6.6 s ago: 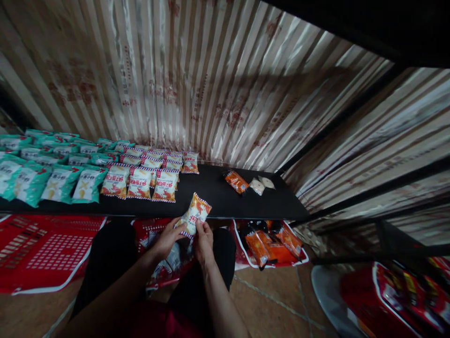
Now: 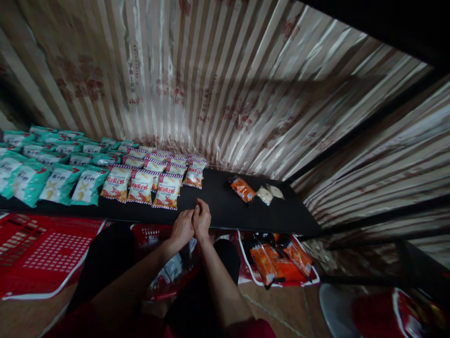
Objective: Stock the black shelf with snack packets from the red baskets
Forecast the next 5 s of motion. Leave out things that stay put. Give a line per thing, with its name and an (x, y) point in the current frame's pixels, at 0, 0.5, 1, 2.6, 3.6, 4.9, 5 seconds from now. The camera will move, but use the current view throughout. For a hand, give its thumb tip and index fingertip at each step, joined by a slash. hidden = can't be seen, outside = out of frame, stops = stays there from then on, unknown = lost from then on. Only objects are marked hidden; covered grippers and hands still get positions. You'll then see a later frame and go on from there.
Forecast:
left hand: (191, 219)/(196, 212) (179, 255)/(184, 252) (157, 267)/(159, 258) unknown
right hand: (199, 207)/(197, 200) (186, 242)/(180, 234) (176, 265)/(177, 258) unknown

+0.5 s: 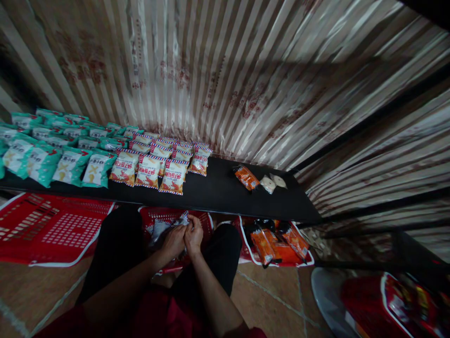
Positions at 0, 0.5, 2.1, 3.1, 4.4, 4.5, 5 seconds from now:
left hand: (185, 235)/(191, 233) (165, 245)/(167, 238) unknown
right hand: (192, 224)/(187, 217) (182, 245)/(183, 239) unknown

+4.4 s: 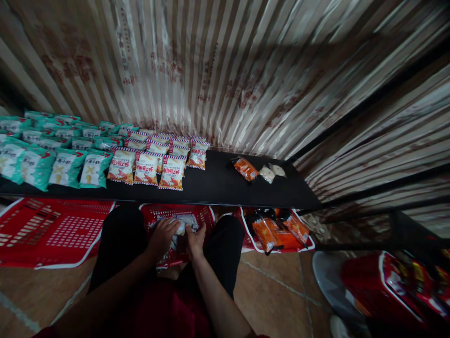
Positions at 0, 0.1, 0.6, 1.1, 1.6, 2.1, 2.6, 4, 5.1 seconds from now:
white and orange snack packet with striped edges: (183, 226) (183, 225) (180, 229) (186, 220) (195, 214) (195, 207) (205, 196) (205, 169) (201, 161)
left hand: (172, 233)/(182, 225) (172, 231)/(181, 224) (176, 227)/(183, 221) (182, 219)/(184, 209) (194, 208)/(192, 206) (193, 197)/(191, 200) (199, 203)/(195, 200) (197, 190)/(197, 178) (196, 184)/(198, 171)
right hand: (188, 224)/(197, 220) (186, 225)/(193, 218) (179, 233)/(179, 220) (192, 222)/(189, 217) (204, 212)/(198, 211) (200, 212)/(197, 207) (206, 201)/(205, 199) (207, 176)/(206, 174) (203, 168)/(208, 160)

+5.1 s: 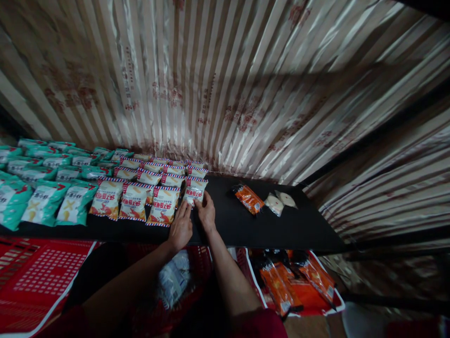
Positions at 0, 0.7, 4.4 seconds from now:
left hand: (187, 220)/(191, 204) (186, 227)/(191, 214) (160, 261)/(160, 266)
right hand: (196, 201)/(202, 190) (199, 208)/(206, 202) (160, 284)/(164, 273)

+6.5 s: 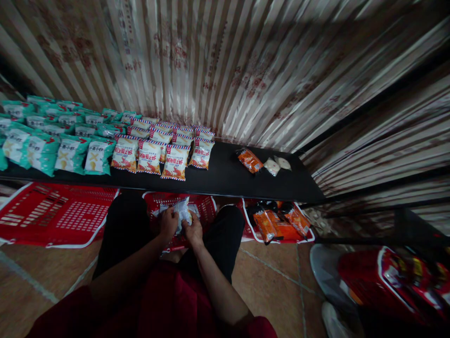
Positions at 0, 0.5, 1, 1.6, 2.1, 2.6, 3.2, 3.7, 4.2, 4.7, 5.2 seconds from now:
white and orange snack packet with striped edges: (181, 213) (179, 213) (174, 215) (180, 218) (185, 216) (189, 205) (197, 193) (203, 181) (207, 168) (204, 163) (201, 163)
right hand: (183, 221)/(187, 209) (177, 225)/(182, 211) (170, 232)/(177, 213) (190, 213)/(191, 212) (192, 210)/(190, 210) (195, 207)/(195, 201) (201, 198)/(200, 194) (204, 187)/(205, 185) (208, 174)/(208, 173) (205, 169)/(206, 167) (203, 169)/(206, 164)

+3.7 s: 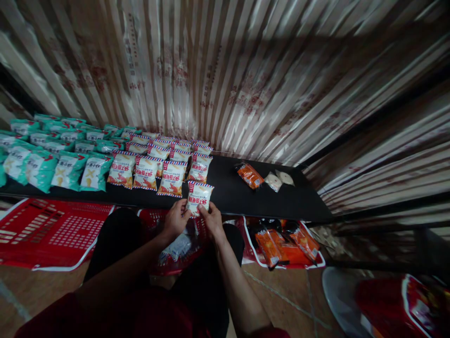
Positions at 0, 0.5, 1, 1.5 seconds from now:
white and orange snack packet with striped edges: (198, 199) (203, 185) (201, 180) (198, 179)
left hand: (189, 210)/(188, 202) (192, 211)/(195, 197) stops
right hand: (200, 205)/(201, 203) (203, 192)/(204, 190) (201, 186)/(203, 183) (200, 185)/(202, 180)

